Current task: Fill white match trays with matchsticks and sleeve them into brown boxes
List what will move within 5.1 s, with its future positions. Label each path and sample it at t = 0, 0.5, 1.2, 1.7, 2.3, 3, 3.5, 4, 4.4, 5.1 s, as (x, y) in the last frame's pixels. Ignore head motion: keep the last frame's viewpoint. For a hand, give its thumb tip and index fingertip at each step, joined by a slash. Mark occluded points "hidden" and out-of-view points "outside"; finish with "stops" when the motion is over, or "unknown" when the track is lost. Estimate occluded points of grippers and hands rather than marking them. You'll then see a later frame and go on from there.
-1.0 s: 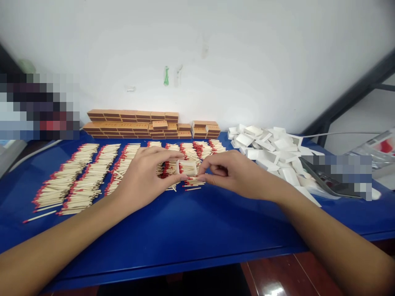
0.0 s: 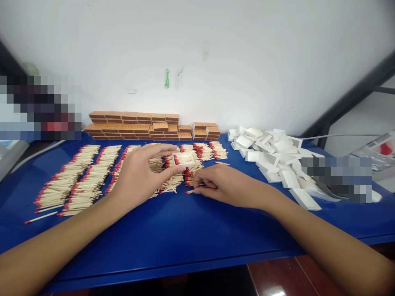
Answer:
white match tray: (183, 160) (185, 163) (190, 173) (185, 162) (185, 163) (186, 166) (191, 173) (184, 161) stops
red-tipped matchstick: hidden (200, 205) (200, 205) (200, 205) (198, 199) (197, 192) hidden hidden hidden hidden
left hand: (186, 166)/(179, 151) (187, 170)/(181, 154) (193, 181)/(189, 163) (185, 168)/(179, 152) (187, 170)/(181, 155) (187, 172)/(182, 156) (195, 182)/(193, 164) (186, 168)/(179, 153) (186, 168)/(179, 153) (188, 171)/(181, 156)
right hand: (197, 191)/(198, 193) (192, 197)/(194, 195) (198, 169)/(202, 171) (203, 194)/(204, 195) (204, 188)/(202, 189) (204, 192)/(205, 194) (198, 173)/(199, 175) (201, 177)/(201, 180) (200, 186)/(199, 190) (201, 191)/(202, 192)

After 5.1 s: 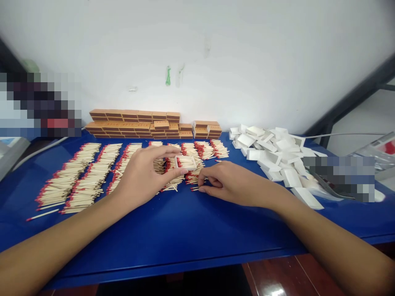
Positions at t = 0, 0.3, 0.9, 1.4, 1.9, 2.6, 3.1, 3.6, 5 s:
white match tray: (186, 163) (187, 164) (194, 170) (185, 158) (186, 161) (185, 161) (188, 164) (192, 170) (187, 159)
left hand: (189, 170)/(182, 154) (188, 170)/(182, 155) (194, 178)/(191, 160) (185, 164)/(179, 150) (186, 167)/(180, 152) (188, 167)/(180, 151) (189, 170)/(182, 155) (196, 177)/(189, 158) (189, 166)/(182, 150)
right hand: (202, 189)/(203, 191) (203, 189)/(205, 190) (203, 166)/(204, 166) (205, 184)/(203, 188) (200, 185)/(197, 186) (199, 194)/(199, 192) (200, 186)/(202, 188) (198, 168)/(200, 167) (204, 163)/(206, 167)

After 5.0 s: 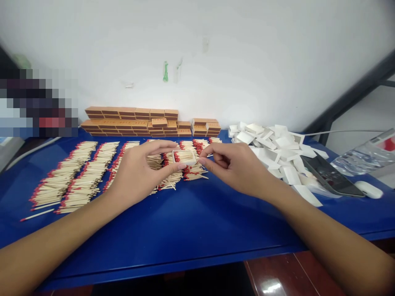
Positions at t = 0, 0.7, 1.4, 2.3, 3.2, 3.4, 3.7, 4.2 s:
white match tray: (185, 157) (182, 156) (183, 158) (190, 168) (183, 158) stops
left hand: (187, 164)/(179, 148) (182, 163)/(176, 149) (184, 163)/(177, 149) (193, 176)/(187, 158) (185, 164)/(178, 149) (186, 165)/(178, 150) stops
right hand: (202, 161)/(204, 165) (204, 183)/(206, 185) (203, 181)/(208, 186) (199, 167)/(201, 170) (203, 182)/(205, 185) (206, 185)/(207, 187) (206, 184)/(206, 188) (206, 185)/(210, 189)

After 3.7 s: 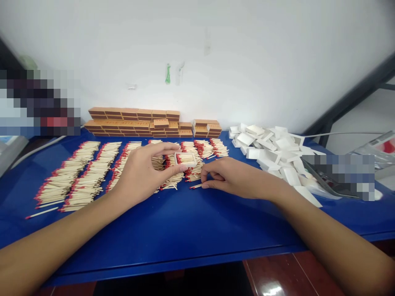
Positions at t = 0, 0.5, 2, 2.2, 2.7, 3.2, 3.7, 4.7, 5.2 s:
white match tray: (186, 160) (186, 160) (193, 170) (193, 169) (186, 160) (183, 158) (178, 148) (176, 157) (173, 173)
brown matchbox sleeve: (160, 123) (160, 123) (160, 123) (160, 123) (160, 123) (159, 123) (200, 140) (187, 156) (180, 170)
left hand: (188, 166)/(181, 151) (189, 167)/(181, 151) (195, 180)/(190, 159) (195, 179)/(190, 158) (188, 167)/(183, 150) (183, 164)/(179, 149) (177, 154)/(171, 143) (185, 167)/(179, 146) (189, 195)/(194, 153)
right hand: (207, 184)/(208, 188) (207, 185)/(211, 189) (198, 171)/(201, 175) (199, 170)/(201, 171) (207, 144)/(208, 148) (157, 134)/(154, 123) (194, 153)/(192, 138) (181, 169)/(177, 151) (176, 181)/(167, 164)

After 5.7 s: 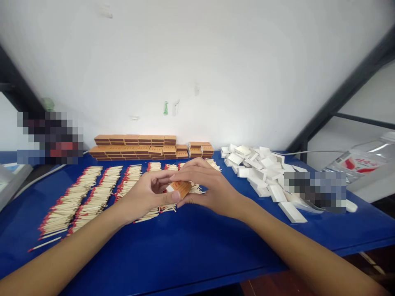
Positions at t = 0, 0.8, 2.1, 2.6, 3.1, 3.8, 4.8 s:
brown matchbox sleeve: (180, 189) (195, 148) hidden hidden hidden hidden hidden
brown matchbox sleeve: (182, 148) (182, 148) (182, 148) (183, 148) (170, 149) stops
brown matchbox sleeve: hidden hidden hidden hidden hidden (183, 149) (167, 134)
left hand: (186, 193)/(191, 179) (175, 183)/(178, 178) (177, 186)/(179, 182) (177, 184)/(179, 181) (177, 186)/(179, 183) (177, 187)/(180, 184) (178, 189)/(181, 188)
right hand: (176, 206)/(166, 185) (193, 154)/(191, 146) (182, 159)/(184, 154) (183, 150)/(185, 147) (170, 153)/(172, 150) (182, 156)/(181, 148) (165, 143)/(167, 133)

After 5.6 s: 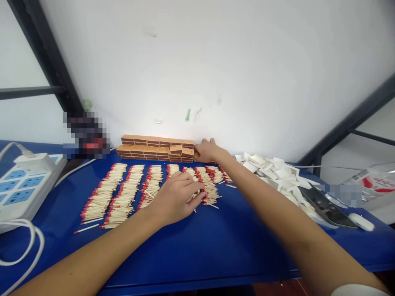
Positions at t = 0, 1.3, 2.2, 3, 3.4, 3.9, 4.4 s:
brown matchbox sleeve: (198, 152) (162, 147) (179, 147) stops
white match tray: hidden hidden (249, 166) (232, 198) (238, 176) (260, 207) hidden
red-tipped matchstick: hidden hidden hidden hidden (235, 224) (235, 224) (224, 212)
left hand: (204, 193)/(204, 193) (204, 192)/(202, 196) (193, 177)/(197, 171) (202, 192)/(205, 181) (201, 192)/(206, 187) (203, 194)/(207, 193) (203, 195)/(207, 195)
right hand: (194, 160)/(195, 156) (160, 147)/(163, 145) (252, 163)/(254, 162) (229, 196)/(231, 197) (241, 180)/(244, 181) (239, 216)/(236, 202) (232, 213)/(229, 213)

